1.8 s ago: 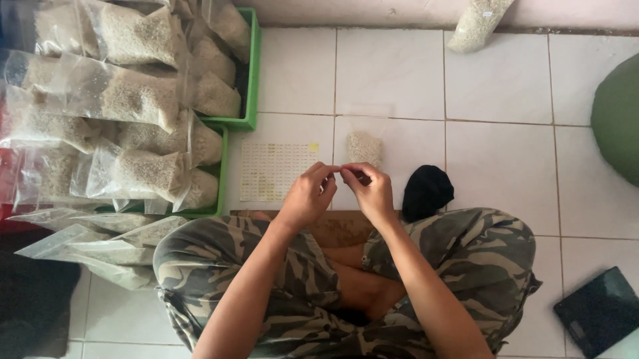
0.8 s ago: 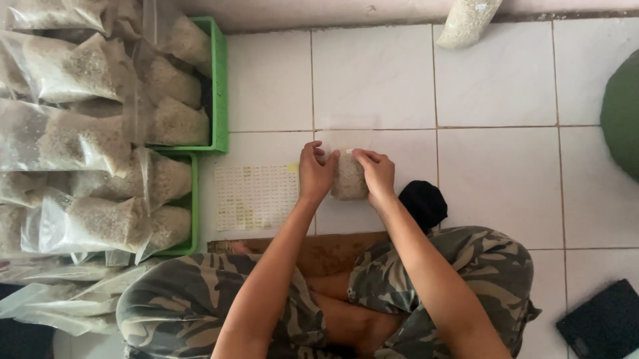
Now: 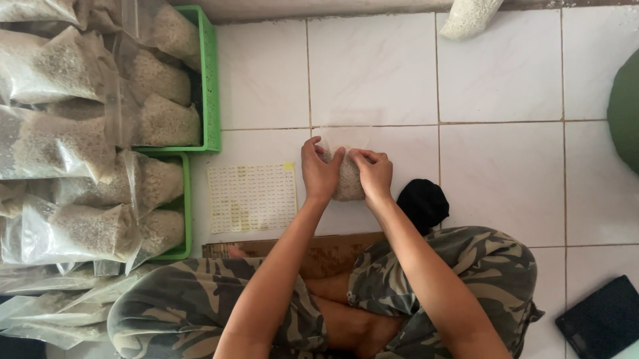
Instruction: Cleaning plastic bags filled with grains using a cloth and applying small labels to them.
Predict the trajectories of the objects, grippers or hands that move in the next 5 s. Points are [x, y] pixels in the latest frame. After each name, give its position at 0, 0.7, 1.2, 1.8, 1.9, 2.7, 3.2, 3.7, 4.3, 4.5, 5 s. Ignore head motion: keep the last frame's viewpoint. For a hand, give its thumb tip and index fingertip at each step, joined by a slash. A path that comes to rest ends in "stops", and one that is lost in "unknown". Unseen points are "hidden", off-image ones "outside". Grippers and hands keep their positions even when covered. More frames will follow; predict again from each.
small white label: [347, 151] [348, 153] [349, 160] [351, 170] [351, 180] [380, 240] [375, 202] [410, 72] [431, 3] outside outside
clear zip bag of grains: [347, 171] [348, 173] [347, 174] [350, 176] [349, 185] [371, 225] [367, 197] [403, 77] [425, 5] [431, 3] outside
left hand: [343, 150]/[319, 139] [343, 153]/[317, 140] [344, 153]/[317, 141] [324, 145]/[326, 143] [324, 151]/[326, 150] [363, 243]/[354, 204] [363, 231]/[354, 205] [340, 191]/[320, 167] [343, 189]/[322, 164] [344, 188]/[322, 162] [348, 193]/[326, 163]
right hand: [349, 152]/[352, 152] [348, 155]/[351, 154] [348, 154]/[362, 157] [374, 144]/[370, 145] [375, 149]/[373, 150] [410, 198]/[407, 193] [371, 231]/[382, 198] [399, 109]/[412, 85] [413, 38]/[435, 22] [418, 35]/[450, 18] [389, 29]/[442, 5]

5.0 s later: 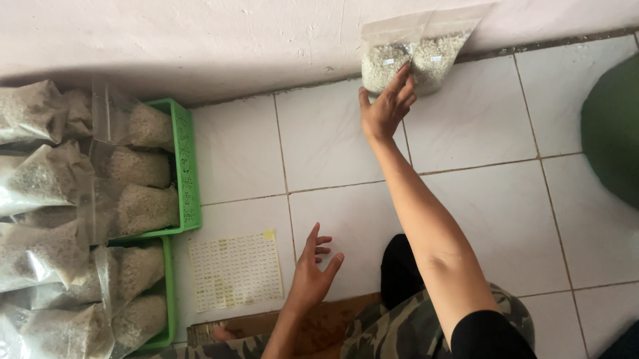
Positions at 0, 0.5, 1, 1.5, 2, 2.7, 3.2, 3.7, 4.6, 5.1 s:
clear zip bag of grains: [143, 125] [143, 125] [143, 125] [143, 125] [143, 125] [139, 122] [90, 129] outside outside outside
left hand: [341, 257]/[317, 227] [334, 252]/[334, 247] [337, 287]/[326, 255] outside [285, 345]/[281, 335] [129, 124]/[119, 119] [77, 133]/[84, 135] outside outside outside/[260, 343]
right hand: [363, 90]/[407, 65] [364, 118]/[402, 86] [348, 283]/[350, 250] [393, 312]/[360, 284] [352, 305]/[347, 297] [338, 277]/[339, 266] [328, 278]/[327, 270] outside/[260, 302] outside outside/[296, 309]

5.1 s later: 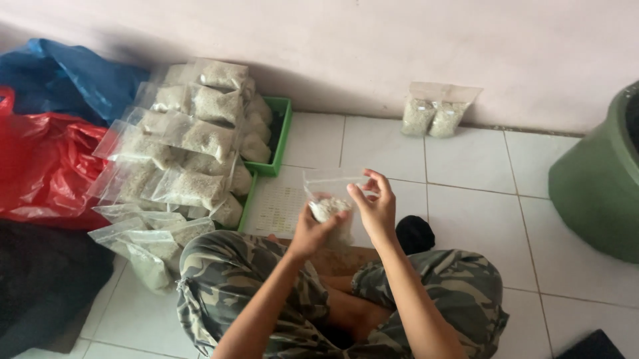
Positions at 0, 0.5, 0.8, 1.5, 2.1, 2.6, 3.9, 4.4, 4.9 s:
clear zip bag of grains: [332, 212] [262, 175] [266, 173] [262, 173] [260, 166] [263, 165] [325, 194] [325, 208] [317, 206]
black cloth: [414, 233] [414, 233] [414, 233] [414, 233] [414, 233] [414, 233] [414, 233] [408, 235] [411, 208]
left hand: [352, 217]/[334, 197] [287, 180]/[269, 171] [292, 177]/[275, 171] [293, 178]/[276, 173] [288, 173]/[270, 167] [283, 167]/[274, 171] [331, 206]/[321, 194] [323, 213]/[316, 202] [317, 207]/[302, 197]
right hand: [347, 187]/[363, 172] [278, 157]/[302, 115] [277, 164]/[299, 115] [265, 154]/[259, 138] [286, 155]/[300, 128] [289, 177]/[293, 173] [328, 232]/[339, 206] [397, 241]/[417, 226] [423, 194]/[423, 211]

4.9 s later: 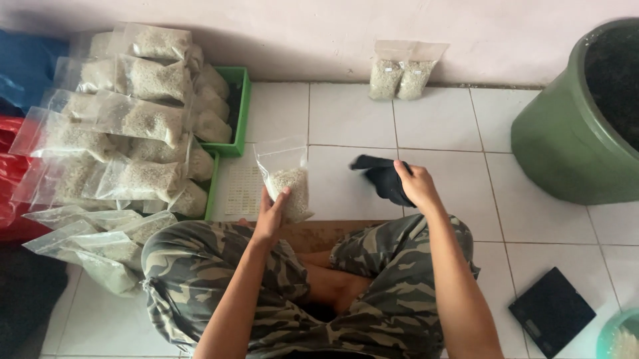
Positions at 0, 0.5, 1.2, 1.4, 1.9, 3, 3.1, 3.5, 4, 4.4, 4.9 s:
clear zip bag of grains: [287, 185] [313, 190] [348, 198] [355, 200] [357, 155] [366, 164] [366, 165] [373, 175] [384, 175] [343, 191] [331, 244]
black cloth: [386, 178] [398, 197] [369, 191] [370, 180] [350, 186] [384, 214] [390, 214] [410, 205] [409, 204] [361, 207] [341, 188]
left hand: [290, 185]/[275, 176] [321, 192]/[301, 169] [330, 183]/[345, 160] [343, 177]/[359, 157] [315, 158]/[346, 128] [361, 177]/[349, 126] [364, 178]/[350, 134] [364, 174]/[364, 160] [381, 162]/[340, 128] [345, 162]/[354, 131] [325, 180]/[338, 163]
right hand: [397, 163]/[398, 180] [436, 181]/[411, 174] [362, 186]/[374, 172] [358, 172]/[375, 156] [318, 215]/[329, 194] [362, 214]/[382, 206] [361, 212]/[393, 201] [461, 186]/[423, 161] [444, 202]/[416, 173] [335, 248]/[350, 195] [309, 208]/[339, 171]

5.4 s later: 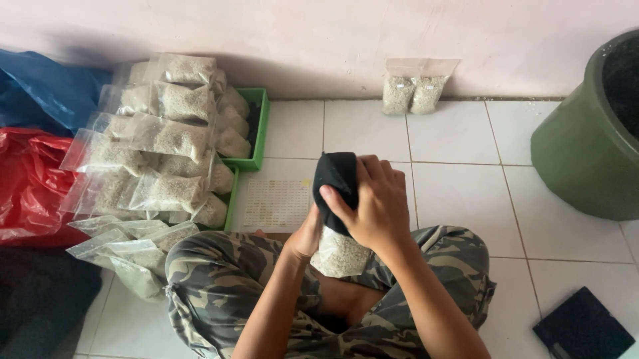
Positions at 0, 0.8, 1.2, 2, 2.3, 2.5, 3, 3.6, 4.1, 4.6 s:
clear zip bag of grains: [341, 244] [356, 232] [345, 210] [336, 170] [341, 174] [341, 178] [340, 184] [324, 184] [336, 193] [335, 200]
black cloth: [337, 186] [405, 162] [434, 178] [348, 206] [346, 224] [362, 226] [384, 232] [407, 206] [381, 208] [383, 196]
left hand: [319, 202]/[335, 185] [364, 232]/[374, 189] [326, 198]/[340, 162] [319, 156]/[322, 126] [312, 156]/[326, 126] [309, 153]/[330, 123] [299, 158]/[334, 119] [273, 156]/[307, 119] [304, 166]/[326, 131] [301, 167]/[333, 137]
right hand: [321, 193]/[344, 167] [418, 158]/[398, 183] [441, 155]/[431, 163] [329, 225]/[341, 194] [346, 228]/[343, 219] [366, 225]/[361, 216] [378, 228]/[374, 224] [401, 213]/[411, 200] [371, 217]/[367, 215] [390, 211]/[373, 202]

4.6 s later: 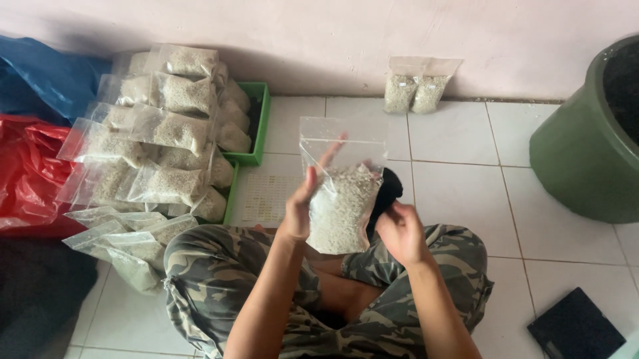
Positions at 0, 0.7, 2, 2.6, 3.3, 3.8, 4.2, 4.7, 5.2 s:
clear zip bag of grains: [342, 197] [368, 201] [376, 192] [364, 195] [397, 177] [390, 171] [393, 176] [391, 180] [367, 171]
black cloth: [386, 195] [340, 214] [342, 184] [321, 175] [354, 187] [348, 195] [354, 207] [338, 201] [339, 195]
left hand: [311, 163]/[341, 134] [351, 179]/[349, 175] [351, 190]/[333, 158] [310, 163]/[324, 161] [360, 197]/[354, 175] [372, 227]/[343, 185] [359, 214]/[349, 190] [322, 195]/[333, 192] [347, 196]/[356, 193]
right hand: [393, 210]/[376, 200] [369, 211]/[367, 190] [373, 189]/[380, 180] [360, 202]/[370, 194] [401, 169]/[404, 168] [416, 152]/[412, 155] [408, 156]/[410, 159] [414, 158]/[411, 159] [344, 198]/[383, 162]

